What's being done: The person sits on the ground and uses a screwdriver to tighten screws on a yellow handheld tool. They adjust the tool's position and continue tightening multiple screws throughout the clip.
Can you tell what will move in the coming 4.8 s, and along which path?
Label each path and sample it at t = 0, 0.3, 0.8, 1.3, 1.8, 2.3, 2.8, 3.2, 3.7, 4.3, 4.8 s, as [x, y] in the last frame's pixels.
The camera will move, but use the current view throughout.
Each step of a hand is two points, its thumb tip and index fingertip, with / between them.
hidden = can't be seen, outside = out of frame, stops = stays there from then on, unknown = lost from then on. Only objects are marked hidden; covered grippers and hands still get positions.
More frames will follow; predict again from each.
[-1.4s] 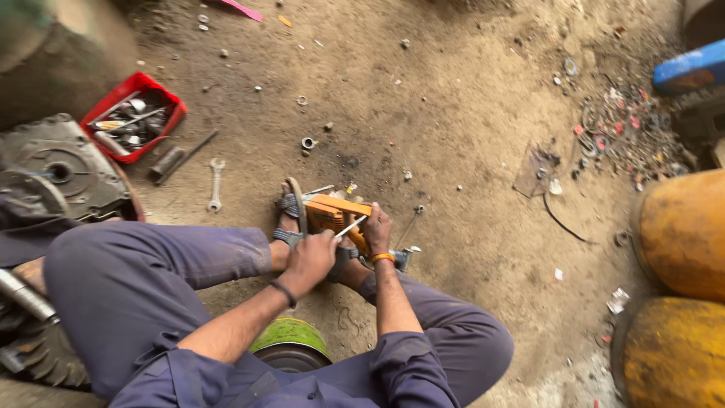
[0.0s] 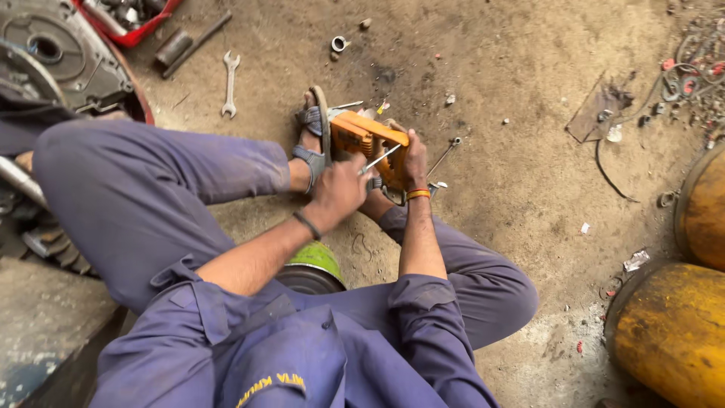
green-handled screwdriver: [369, 165] [368, 166] [371, 163] [369, 167] [363, 174] [344, 196] [335, 161] [352, 151] [346, 150] [356, 148] [341, 145]
left hand: [364, 170]/[360, 166] [365, 178]/[358, 171] [366, 177]/[360, 166] [370, 182]/[357, 177] [358, 185]/[346, 187] [327, 203]/[323, 197] [327, 179]/[322, 168] [342, 165]/[339, 161] [339, 162]/[331, 163] [347, 164]/[344, 157] [332, 141]/[328, 148]
right hand: [413, 128]/[390, 123] [414, 126]/[390, 121] [413, 129]/[390, 123] [416, 131]/[388, 127] [409, 133]/[399, 140] [405, 143]/[402, 146] [421, 140]/[416, 148] [428, 136]/[404, 143] [426, 137]/[403, 145] [424, 135]/[401, 144] [422, 130]/[408, 137]

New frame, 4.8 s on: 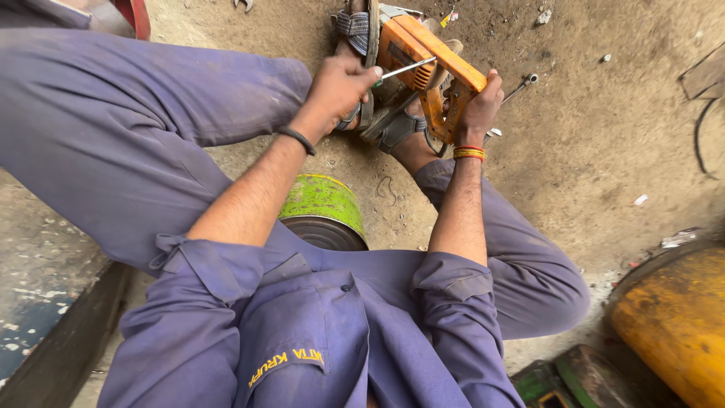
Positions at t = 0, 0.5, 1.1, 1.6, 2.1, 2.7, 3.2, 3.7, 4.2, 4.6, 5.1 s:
green-handled screwdriver: [389, 75] [388, 76] [380, 85] [385, 82] [382, 82] [386, 76] [383, 70] [380, 72] [389, 83] [390, 79] [380, 63]
left hand: [378, 67]/[370, 76] [392, 66]/[366, 82] [382, 95]/[368, 71] [387, 77]/[363, 71] [385, 67]/[379, 86] [376, 83]/[361, 68] [350, 67]/[343, 69] [345, 60]/[342, 70] [369, 69]/[358, 62] [368, 79]/[359, 67] [344, 64]/[340, 77]
right hand: [499, 64]/[476, 69] [494, 58]/[455, 75] [480, 60]/[450, 74] [485, 60]/[452, 73] [492, 56]/[460, 80] [494, 60]/[455, 75] [494, 55]/[458, 74] stops

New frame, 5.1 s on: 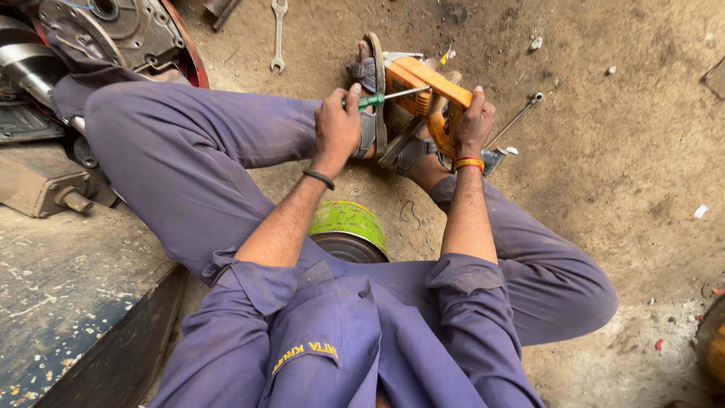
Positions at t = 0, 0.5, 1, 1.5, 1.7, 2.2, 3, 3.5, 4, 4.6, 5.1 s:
green-handled screwdriver: [387, 96] [386, 93] [388, 97] [396, 110] [395, 102] [388, 95] [388, 88] [389, 93] [380, 94] [384, 109] [409, 156]
left hand: [356, 100]/[355, 112] [371, 81]/[368, 82] [363, 84]/[366, 85] [380, 126]/[375, 115] [374, 99]/[370, 104] [363, 88]/[352, 89] [373, 82]/[359, 79] [365, 91]/[353, 105] [367, 94]/[349, 93] [345, 107]/[347, 131] [395, 165]/[384, 161]
right hand: [484, 74]/[456, 97] [484, 76]/[455, 96] [484, 78]/[455, 97] [484, 79]/[458, 97] [451, 90]/[470, 77] [478, 75]/[450, 97] [480, 80]/[449, 99] [475, 78]/[452, 97] [462, 77]/[462, 83] [464, 79]/[458, 80] [477, 82]/[451, 94]

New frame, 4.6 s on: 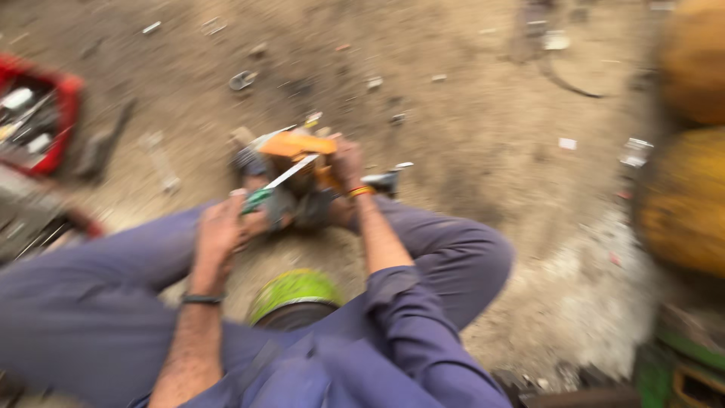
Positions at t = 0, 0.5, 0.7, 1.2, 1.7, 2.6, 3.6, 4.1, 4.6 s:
green-handled screwdriver: [274, 184] [308, 213] [316, 216] stops
left hand: [238, 198]/[251, 216] [299, 226]/[290, 226] [306, 231]/[297, 230] [302, 238]/[297, 224] [317, 229]/[299, 237] [308, 230]/[300, 232] [307, 220]/[303, 223] [312, 218]/[311, 222] [314, 219]/[308, 221]

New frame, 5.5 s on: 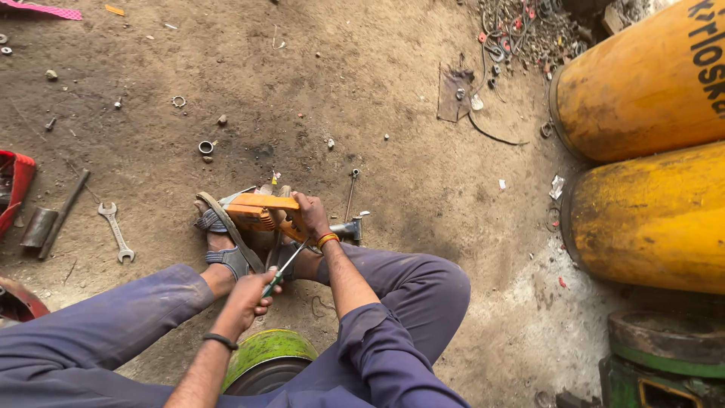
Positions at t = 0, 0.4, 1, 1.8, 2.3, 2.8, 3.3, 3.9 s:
left hand: [281, 266]/[282, 275] [284, 263]/[282, 275] [263, 294]/[255, 284] [239, 285]/[257, 307] [252, 291]/[261, 305] [257, 294]/[255, 304] [266, 300]/[255, 311] [274, 306]/[261, 311]
right hand: [292, 185]/[281, 201] [297, 193]/[309, 193] [266, 258]/[255, 270] [268, 269]/[259, 268] [272, 271]/[262, 278] [275, 270]/[266, 274] [269, 273]/[269, 279] [265, 272]/[270, 279]

